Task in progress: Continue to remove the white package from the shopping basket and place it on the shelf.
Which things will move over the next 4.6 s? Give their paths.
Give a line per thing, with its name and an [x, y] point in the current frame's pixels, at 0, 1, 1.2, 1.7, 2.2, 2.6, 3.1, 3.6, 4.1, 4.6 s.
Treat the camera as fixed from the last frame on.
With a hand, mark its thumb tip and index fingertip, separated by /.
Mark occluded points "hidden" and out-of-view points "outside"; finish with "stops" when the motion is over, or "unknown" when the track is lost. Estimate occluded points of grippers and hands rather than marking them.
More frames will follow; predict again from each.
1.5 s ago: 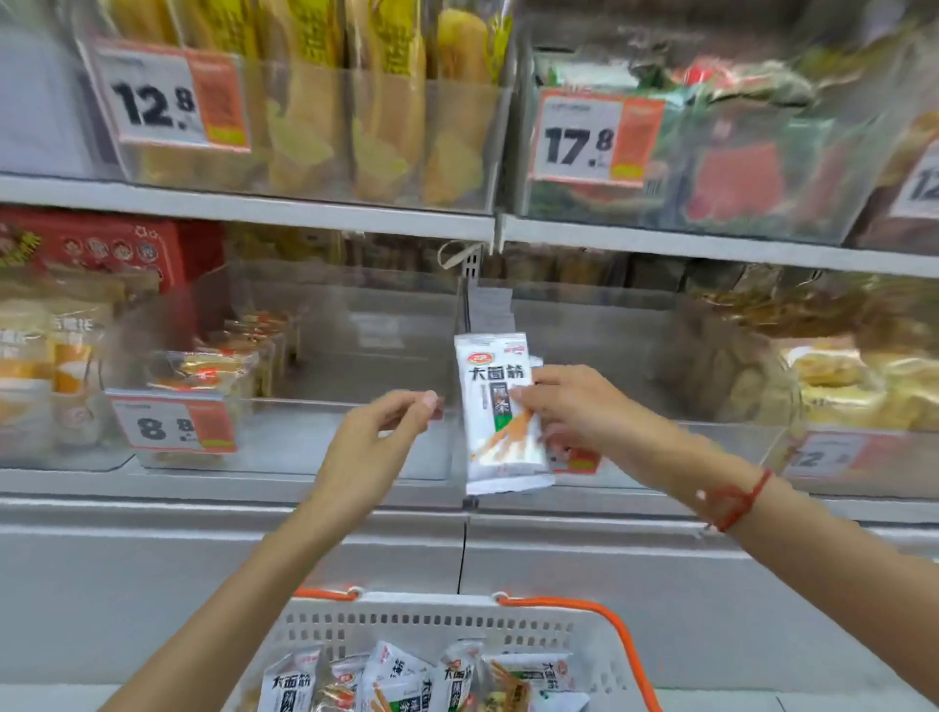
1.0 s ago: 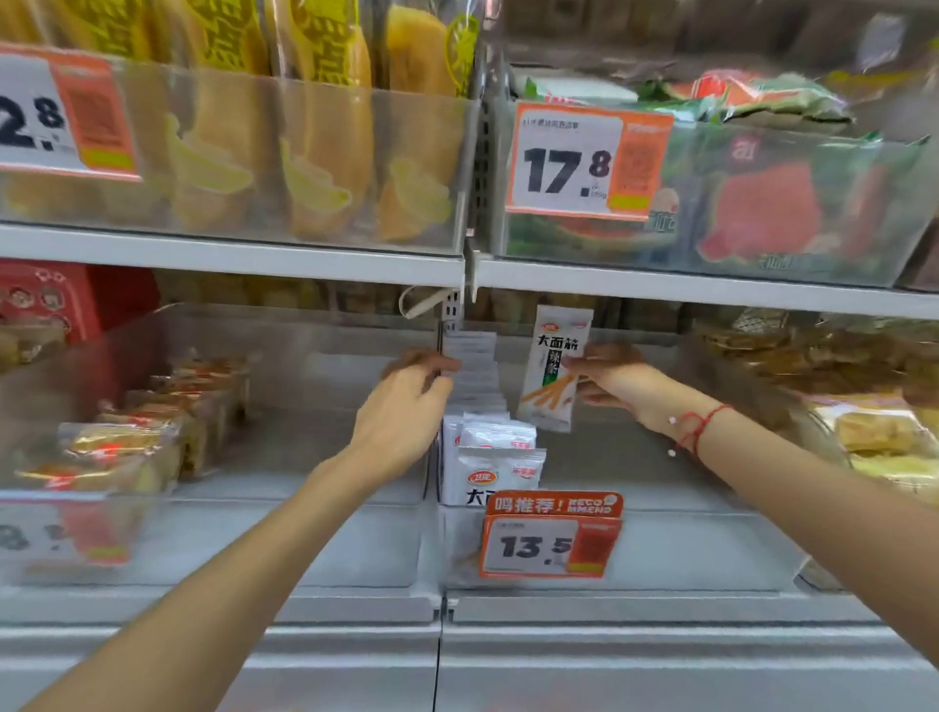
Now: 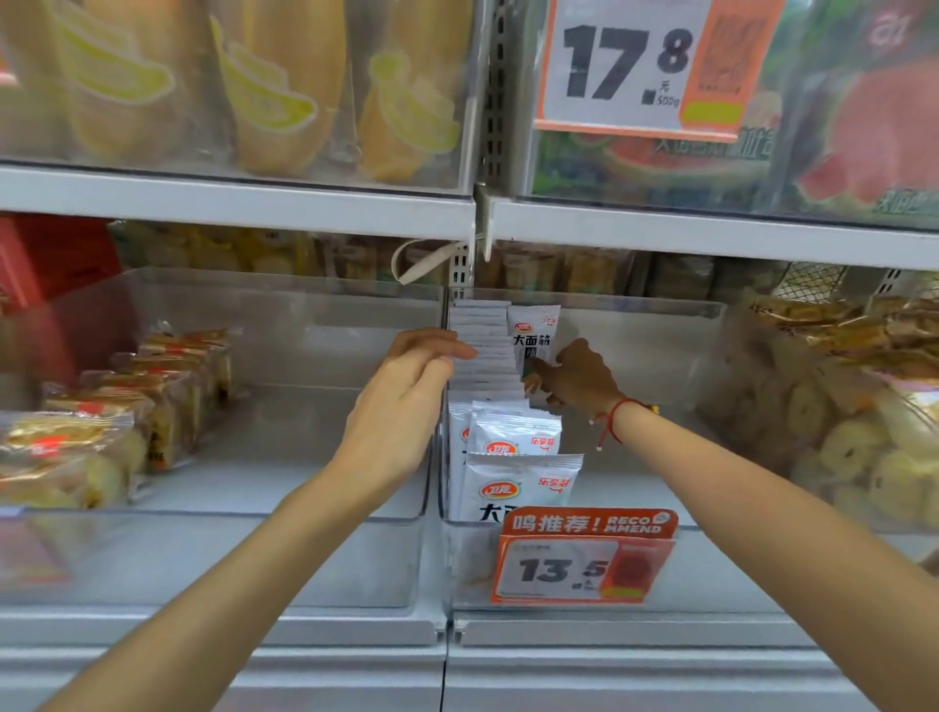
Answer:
white snack packet: outside outside outside outside outside outside [701, 481] [556, 343] [533, 351] [532, 352]
left hand: [442, 354]/[481, 353] [396, 688]/[401, 685] outside outside outside [323, 696]/outside [456, 382]/[458, 357] [456, 372]/[468, 360] [457, 373]/[475, 371] [454, 370]/[465, 372]
right hand: [521, 354]/[545, 356] outside outside outside outside outside [686, 456]/[656, 468] [549, 356]/[550, 355] [533, 363]/[548, 375] [547, 359]/[569, 353]

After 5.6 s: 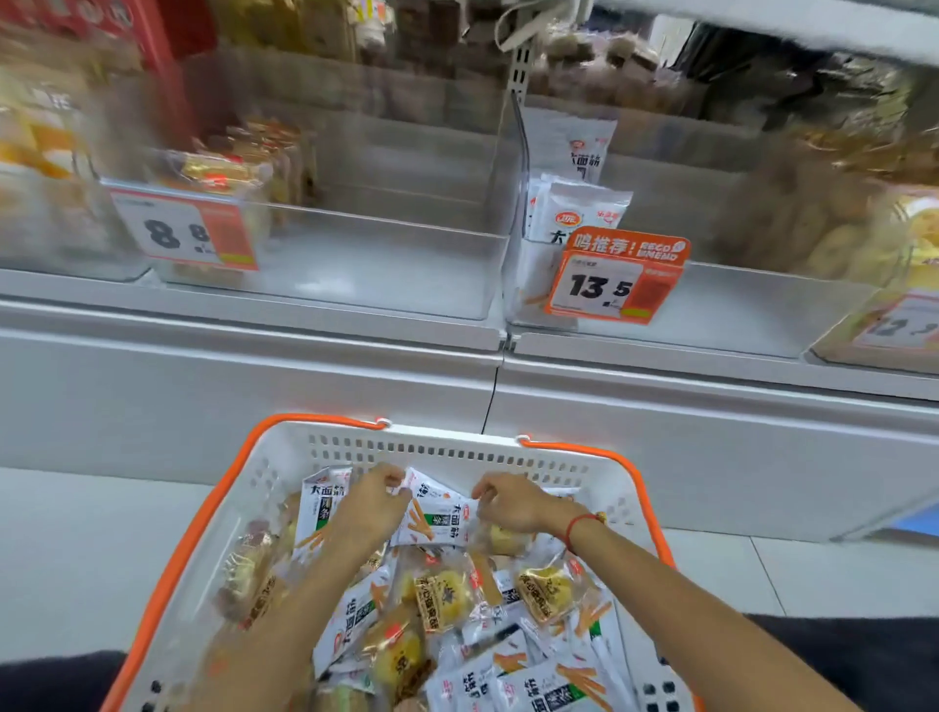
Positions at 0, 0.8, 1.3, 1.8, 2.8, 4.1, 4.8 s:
white snack packet: [436, 511] [451, 517] [451, 443] [590, 268] [593, 159] stops
white snack packet: hidden hidden [455, 503] [455, 503] [455, 503] [455, 503] [434, 505]
left hand: [407, 489]/[406, 479] [430, 520]/[430, 509] [424, 465]/[420, 459] [540, 279]/[542, 265] [539, 148]/[550, 145] [523, 169]/[532, 160] [399, 500]/[395, 477]
right hand: [481, 512]/[472, 498] [454, 530]/[452, 517] [479, 429]/[464, 368] [574, 279]/[554, 266] [588, 176]/[587, 191] [628, 197]/[633, 194] [471, 533]/[464, 505]

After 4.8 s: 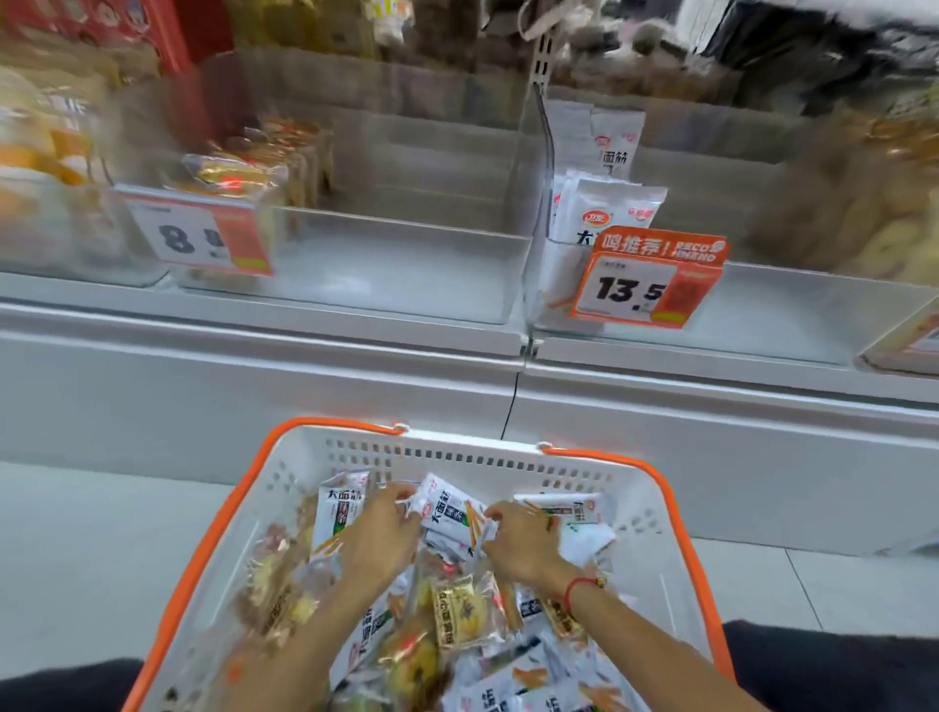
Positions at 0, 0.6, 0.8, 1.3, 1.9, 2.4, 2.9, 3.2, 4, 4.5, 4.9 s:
white snack packet: [452, 512] [452, 520] [454, 504] [512, 366] [744, 161] [616, 158] [610, 156] [618, 149] stops
left hand: [416, 508]/[412, 483] [437, 502]/[434, 501] [445, 475]/[446, 465] [495, 387]/[500, 366] [568, 129]/[556, 113] [558, 134]/[554, 102] [562, 133]/[557, 105] [566, 130]/[554, 112] [446, 440]/[454, 442] [447, 523]/[448, 516] [459, 516]/[454, 513]
right hand: [489, 541]/[482, 512] [466, 530]/[471, 494] [465, 511]/[472, 507] [521, 385]/[505, 369] [733, 179]/[702, 192] [605, 184]/[615, 187] [598, 186]/[607, 196] [648, 138]/[649, 152] [530, 494]/[525, 502] [478, 541]/[472, 524] [476, 524]/[487, 524]

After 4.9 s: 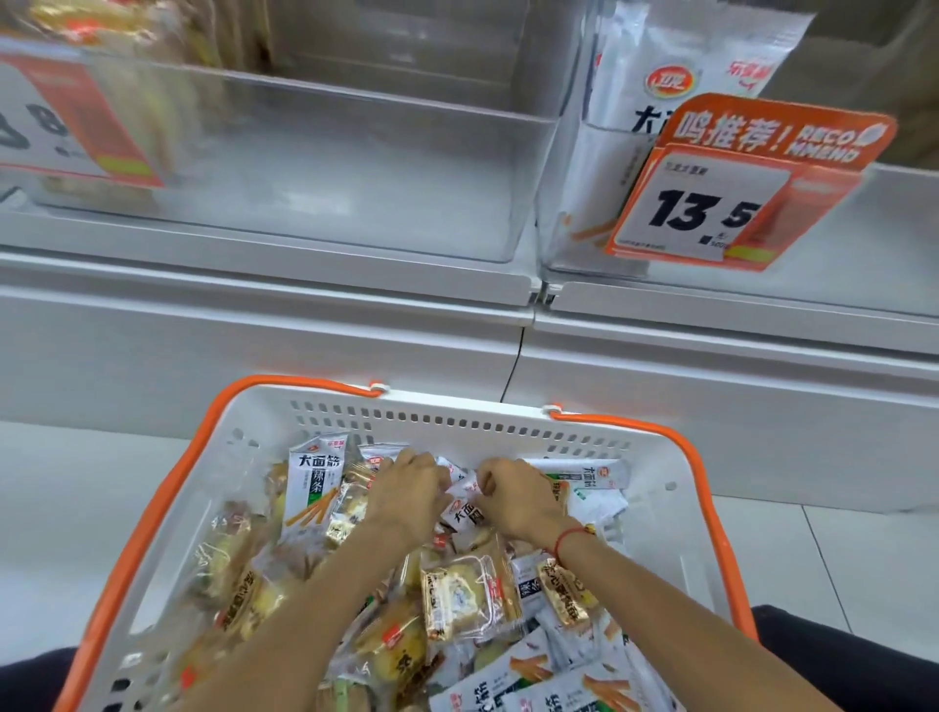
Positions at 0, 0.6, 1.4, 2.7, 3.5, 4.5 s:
white snack packet: [464, 505] [488, 411] outside outside stops
left hand: [452, 484]/[446, 479] [470, 366]/[462, 352] outside outside [436, 432]/[443, 428] [446, 480]/[440, 485]
right hand: [471, 491]/[483, 494] [487, 413]/[490, 404] outside/[869, 11] [770, 7]/[758, 18] [538, 474]/[530, 490] [471, 503]/[477, 479]

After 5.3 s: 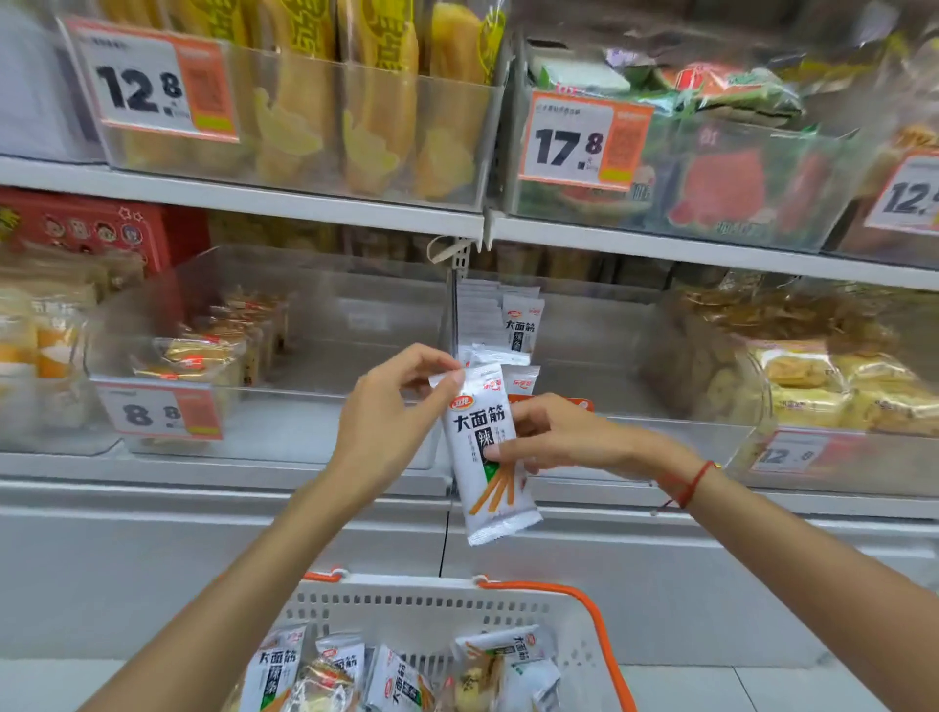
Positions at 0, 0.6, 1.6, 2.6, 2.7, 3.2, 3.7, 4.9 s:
white snack packet: [486, 452] [566, 316] [517, 325] stops
white snack packet: [399, 684] [399, 684] [399, 684] [399, 684] [399, 684] [399, 684] [393, 684] [419, 674]
left hand: [464, 370]/[462, 374] [471, 323]/[461, 308] [467, 326]/[458, 305] [468, 324]/[457, 310] [469, 326]/[457, 309] [407, 493]/[407, 513] [388, 667]/[370, 678] [407, 654]/[404, 654]
right hand: [486, 448]/[474, 450] [562, 321]/[562, 332] [506, 346]/[521, 344] [477, 487]/[478, 488] [472, 547]/[469, 547] [478, 642]/[479, 655] [416, 694]/[390, 678] [429, 679]/[424, 657]

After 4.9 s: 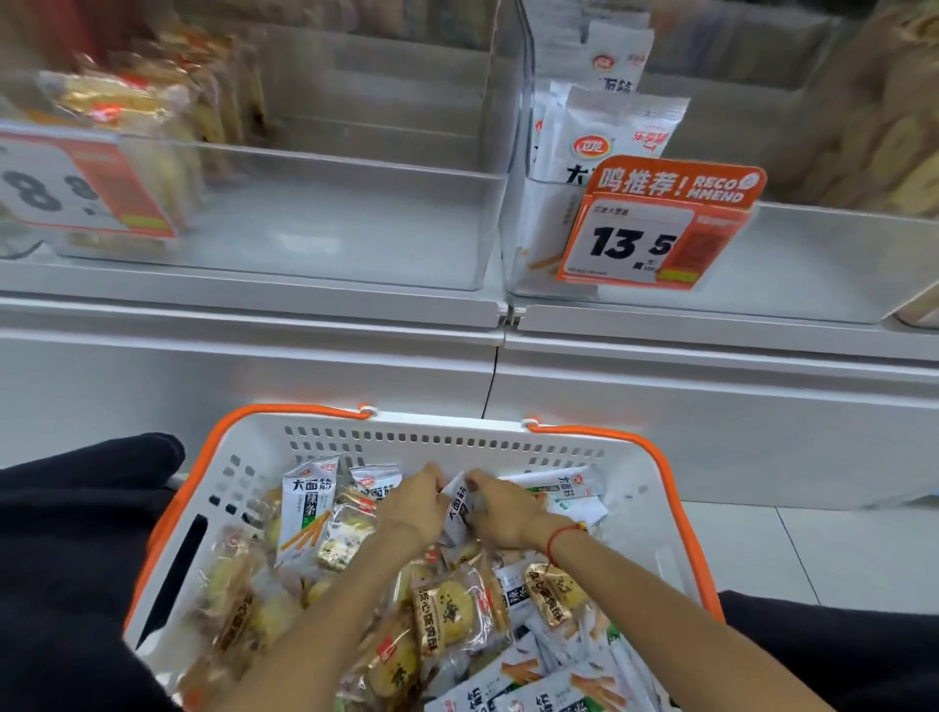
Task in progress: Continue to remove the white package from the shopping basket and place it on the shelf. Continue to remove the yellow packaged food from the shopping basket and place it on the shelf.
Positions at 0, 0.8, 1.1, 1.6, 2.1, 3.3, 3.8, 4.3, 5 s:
white snack packet: [459, 508] [647, 163] [791, 12] [621, 74] [624, 67] stops
yellow pastry in clear wrapper: [458, 611] [458, 611] [458, 611] [458, 611] [458, 611] [458, 611] [462, 610] [467, 601] [240, 244]
left hand: [446, 489]/[443, 489] [552, 52]/[565, 57] [531, 5]/[530, 8] [533, 24]/[526, 10] [549, 12]/[538, 10] [471, 546]/[468, 532] [469, 557]/[472, 569] [466, 576]/[462, 565] [250, 224]/[302, 212]
right hand: [470, 512]/[463, 491] [620, 211]/[596, 221] [755, 58]/[733, 81] [605, 124]/[623, 130] [612, 142]/[623, 136] [492, 537]/[501, 526] [508, 578]/[502, 550] [513, 595]/[486, 545] [270, 235]/[295, 177]

